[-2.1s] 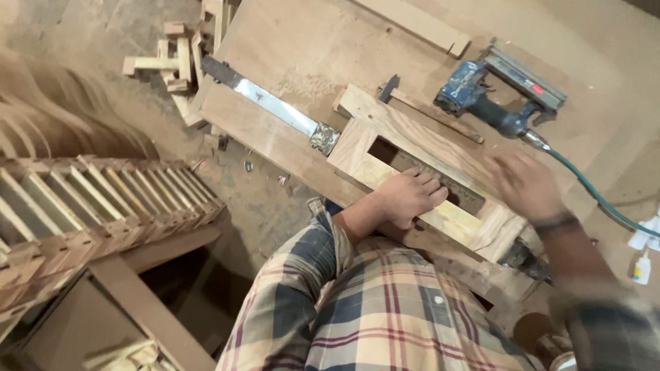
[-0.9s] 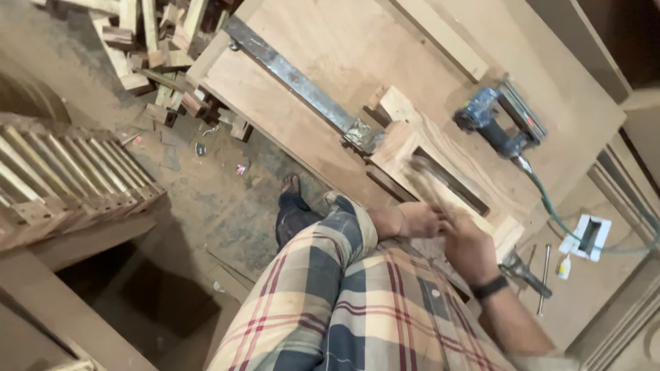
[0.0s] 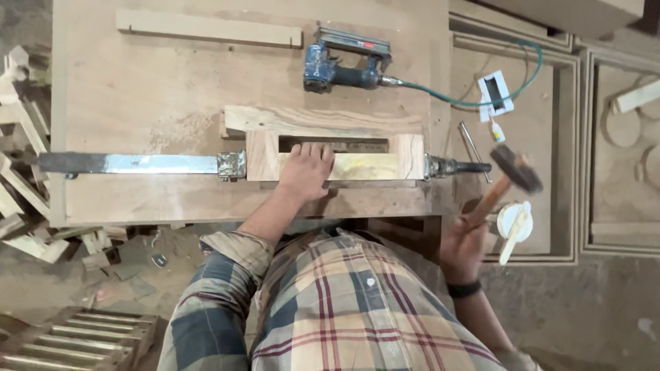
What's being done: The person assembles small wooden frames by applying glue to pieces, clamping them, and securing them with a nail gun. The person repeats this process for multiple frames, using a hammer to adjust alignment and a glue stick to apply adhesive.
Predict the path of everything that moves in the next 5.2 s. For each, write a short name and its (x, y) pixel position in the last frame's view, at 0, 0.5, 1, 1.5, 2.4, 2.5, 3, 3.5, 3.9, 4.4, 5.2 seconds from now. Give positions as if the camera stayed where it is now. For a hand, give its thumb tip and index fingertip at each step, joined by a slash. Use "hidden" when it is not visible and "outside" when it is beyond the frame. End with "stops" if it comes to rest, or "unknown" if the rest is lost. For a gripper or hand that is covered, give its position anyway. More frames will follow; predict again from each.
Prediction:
hammer with wooden handle: (495, 193) (414, 186) (426, 187) (431, 189) (421, 205) (422, 202) (409, 192) (314, 177) (299, 154) (276, 38) (276, 38)
blue pneumatic nail gun: (345, 62) (345, 62) (345, 62) (345, 62) (345, 62) (345, 62) (345, 62) (345, 62) (345, 62) (343, 61) (349, 130)
left hand: (326, 186)/(326, 150) (327, 190)/(324, 152) (331, 189)/(325, 153) (327, 185)/(324, 151) (359, 195)/(368, 155) (347, 195)/(344, 148) (303, 187)/(270, 145) (279, 192)/(245, 139) (278, 193)/(248, 141) (280, 181)/(241, 141) (281, 192)/(241, 135)
right hand: (445, 218)/(451, 216) (423, 225)/(433, 225) (426, 227)/(433, 224) (420, 225)/(430, 224) (421, 243)/(430, 221) (416, 239)/(421, 216) (416, 228)/(418, 201) (344, 211)/(334, 188) (323, 185)/(318, 159) (352, 99)/(363, 52) (370, 148)/(368, 138)

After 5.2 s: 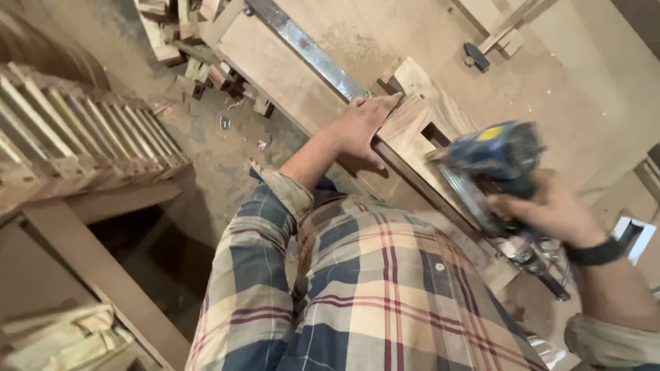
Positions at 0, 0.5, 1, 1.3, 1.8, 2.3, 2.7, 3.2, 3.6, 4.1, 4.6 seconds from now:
blue pneumatic nail gun: (490, 170) (455, 168) (460, 168) (466, 157) (466, 149) (531, 289) (522, 282) (524, 271) (533, 262) (546, 256) (533, 116)
metal clamp handle rod: (576, 266) (576, 266) (576, 266) (576, 266) (576, 266) (576, 266) (576, 266) (576, 266) (576, 266) (576, 266) (549, 278)
left hand: (382, 167)/(398, 95) (386, 163)/(404, 95) (387, 163)/(404, 96) (386, 161)/(403, 96) (385, 162)/(399, 95) (410, 134)/(389, 111) (402, 143)/(379, 109) (407, 144)/(382, 112) (408, 144)/(385, 110) (406, 144)/(381, 115) (403, 139)/(385, 105)
right hand: (495, 201)/(499, 190) (452, 180)/(473, 199) (452, 182)/(475, 193) (460, 173)/(484, 192) (461, 167)/(479, 178) (521, 315)/(540, 320) (510, 298)/(519, 315) (513, 291)/(535, 297) (521, 283)/(541, 292) (532, 275)/(556, 282) (572, 217)/(593, 210)

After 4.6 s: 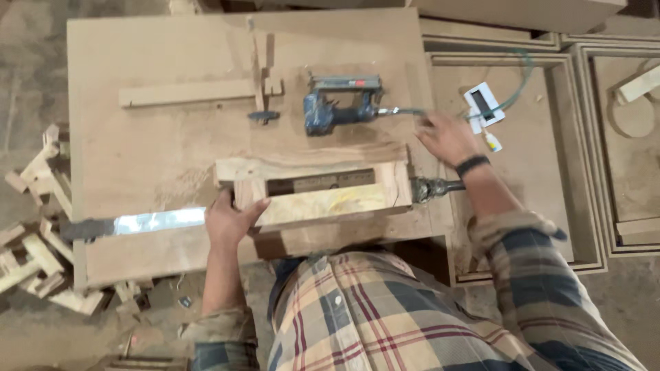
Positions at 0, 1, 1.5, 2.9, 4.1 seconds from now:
wooden frame piece with yellowish rail and end blocks: (324, 202) (324, 202) (324, 202) (7, 240) hidden
metal clamp handle rod: (450, 179) (461, 211) (461, 201) (461, 201) hidden
pale wooden block: hidden hidden hidden (288, 208) (224, 162)
right hand: (415, 133)/(422, 116) (495, 219)/(473, 213) (467, 247)/(467, 241) (302, 231)/(312, 193) (178, 209)/(167, 199)

